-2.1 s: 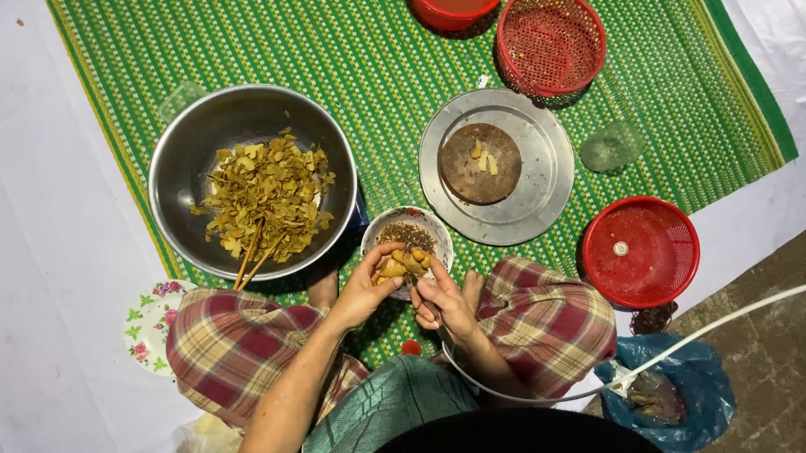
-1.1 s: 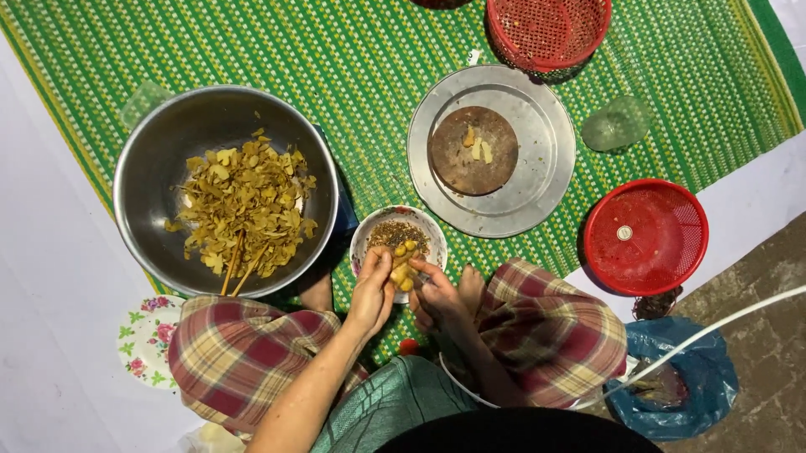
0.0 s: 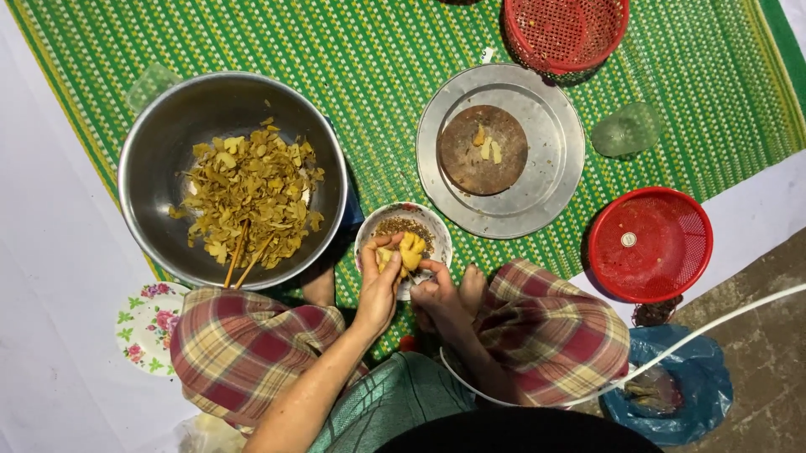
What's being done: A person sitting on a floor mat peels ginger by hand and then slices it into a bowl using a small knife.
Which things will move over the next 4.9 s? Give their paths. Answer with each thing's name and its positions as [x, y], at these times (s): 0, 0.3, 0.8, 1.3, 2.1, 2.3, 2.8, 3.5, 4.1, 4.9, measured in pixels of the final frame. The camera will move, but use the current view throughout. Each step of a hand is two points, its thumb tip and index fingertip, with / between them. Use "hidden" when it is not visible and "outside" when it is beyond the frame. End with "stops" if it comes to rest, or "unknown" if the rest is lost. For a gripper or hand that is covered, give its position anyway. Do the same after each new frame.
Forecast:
left hand: [395, 250]/[387, 240] [399, 259]/[388, 250] [397, 255]/[387, 249] [395, 258]/[385, 251] [395, 253]/[386, 249] [391, 249]/[384, 246] [395, 252]/[384, 250] [393, 246]/[393, 249] stops
right hand: [416, 288]/[422, 266] [410, 289]/[421, 261] [417, 286]/[430, 252] [408, 290]/[420, 256] [412, 288]/[421, 251] [408, 293]/[419, 256] [403, 293]/[409, 259] [408, 294]/[419, 257] [417, 284]/[425, 261] [404, 291]/[413, 259]

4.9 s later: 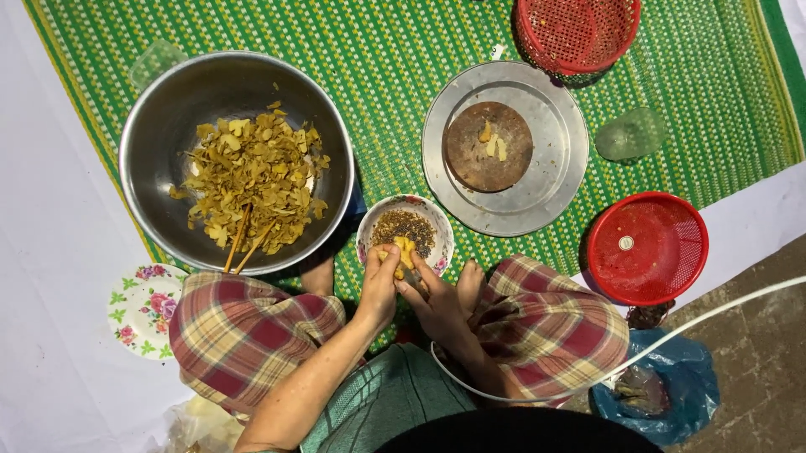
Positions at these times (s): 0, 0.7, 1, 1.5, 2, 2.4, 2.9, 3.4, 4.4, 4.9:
small knife: [412, 277] [411, 276] [420, 271] [417, 273] [414, 276] [429, 264] [423, 270] [416, 265] stops
left hand: [393, 245]/[394, 247] [395, 244]/[396, 245] [397, 246]/[398, 247] [398, 247]/[400, 246] [390, 239]/[395, 238] [382, 234]/[387, 231] [372, 230]/[376, 231] [374, 232]/[380, 236] [385, 237]/[382, 234] [393, 242]/[390, 234]
right hand: [400, 286]/[410, 254] [401, 288]/[411, 254] [408, 278]/[417, 252] [412, 283]/[412, 257] [411, 286]/[415, 252] [432, 273]/[425, 250] [423, 278]/[419, 266] [415, 281]/[421, 248] [410, 280]/[413, 262] [405, 280]/[421, 248]

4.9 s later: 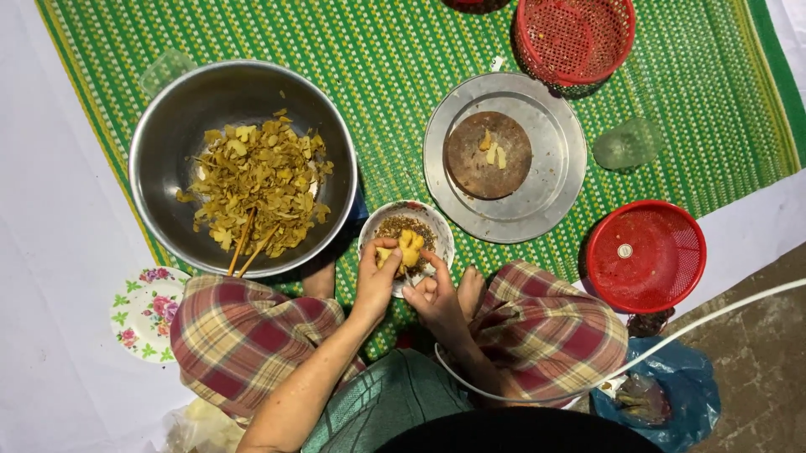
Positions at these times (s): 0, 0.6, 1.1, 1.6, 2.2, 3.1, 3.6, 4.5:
knobby ginger root: [404, 250] [405, 255] [400, 255] [383, 254] [389, 259] [387, 269] [379, 264] [365, 260]
left hand: [397, 248]/[393, 240] [399, 251]/[395, 246] [391, 249]/[392, 249] [376, 258]/[375, 245] [383, 267]/[379, 243] [395, 280]/[384, 250] [392, 281]/[375, 236] [377, 273]/[357, 224]
right hand: [408, 286]/[424, 255] [412, 272]/[421, 256] [406, 286]/[409, 256] [416, 282]/[416, 257] [429, 286]/[414, 265] [437, 279]/[418, 255] [425, 289]/[409, 259] [418, 292]/[398, 273]

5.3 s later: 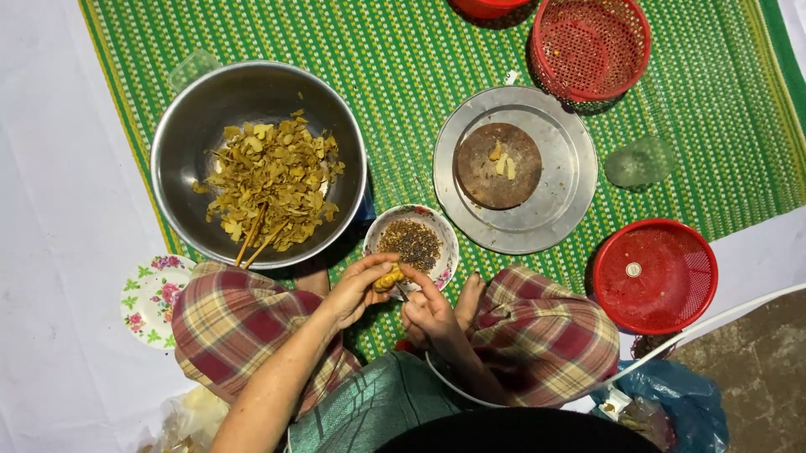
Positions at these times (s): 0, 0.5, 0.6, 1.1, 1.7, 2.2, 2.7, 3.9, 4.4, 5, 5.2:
knobby ginger root: [389, 277] [388, 280] [388, 279] [388, 281] [385, 274] [400, 283] [400, 271] stops
small knife: [402, 292] [398, 295] [396, 295] [397, 297] [429, 281] [422, 288] [423, 285] [416, 288] stops
left hand: [389, 264]/[397, 256] [390, 263]/[392, 257] [389, 262]/[391, 257] [388, 266]/[393, 259] [376, 262]/[386, 253] [381, 259]/[415, 288] [388, 255]/[407, 259] [394, 259]/[411, 246] stops
right hand: [411, 303]/[404, 269] [403, 308]/[399, 273] [403, 309]/[399, 274] [403, 315]/[396, 277] [435, 292]/[426, 272] [432, 292]/[417, 267] [432, 289]/[421, 266] [426, 287]/[421, 264] stops

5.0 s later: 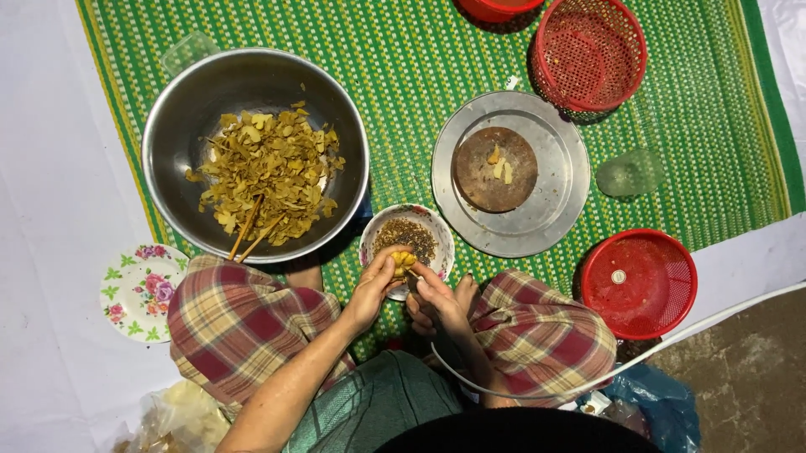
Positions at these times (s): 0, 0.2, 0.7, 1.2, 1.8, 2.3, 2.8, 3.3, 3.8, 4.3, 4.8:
knobby ginger root: [402, 263] [402, 263] [398, 263] [391, 262] [401, 264] [391, 265] [386, 266] [385, 260] [384, 266] stops
left hand: [391, 254]/[407, 244] [393, 252]/[410, 242] [386, 252]/[402, 240] [374, 247]/[388, 239] [396, 260]/[406, 250] [395, 273]/[391, 256] [379, 277]/[387, 252] [384, 256]/[393, 247] [387, 260]/[392, 253] stops
right hand: [425, 283]/[414, 262] [422, 285]/[413, 262] [428, 274]/[416, 258] [427, 276]/[425, 258] [406, 286]/[413, 255] [416, 284]/[413, 261] [409, 287]/[407, 264] [404, 293]/[407, 264] [403, 294]/[401, 268] [404, 295]/[399, 268] [416, 286]/[403, 269]

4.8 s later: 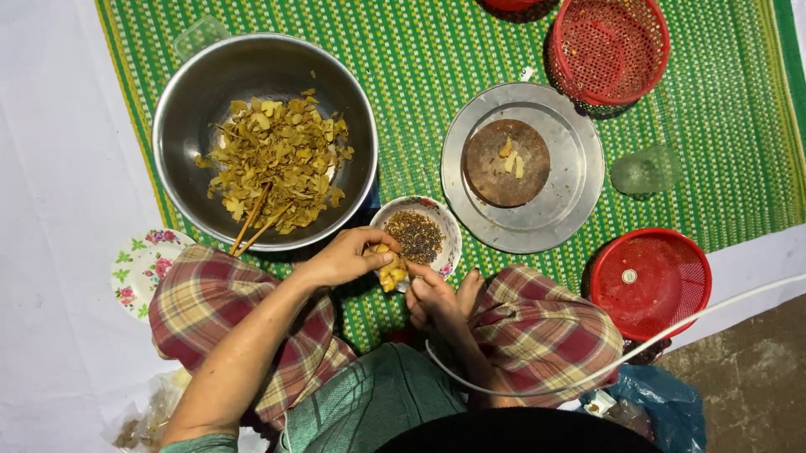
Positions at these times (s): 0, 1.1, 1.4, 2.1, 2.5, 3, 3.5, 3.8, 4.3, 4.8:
knobby ginger root: [388, 267] [389, 266] [390, 270] [406, 255] stops
small knife: [409, 278] [407, 280] [411, 274] [420, 270] [424, 272] [419, 273] [419, 272] [423, 269] stops
left hand: [391, 261]/[395, 253] [388, 262]/[394, 250] [389, 266]/[394, 255] [409, 272]/[410, 247] [410, 281]/[414, 251] [410, 279]/[413, 251] [405, 278]/[410, 251] [404, 277]/[411, 252] [402, 270]/[412, 247] [399, 266]/[413, 248]
right hand: [419, 282]/[407, 264] [415, 287]/[404, 258] [421, 279]/[406, 262] [466, 269]/[431, 251] [474, 266]/[422, 254] [475, 266]/[428, 251] [468, 264]/[423, 253] [475, 262]/[425, 250] [440, 273]/[425, 242] [441, 271]/[425, 245]

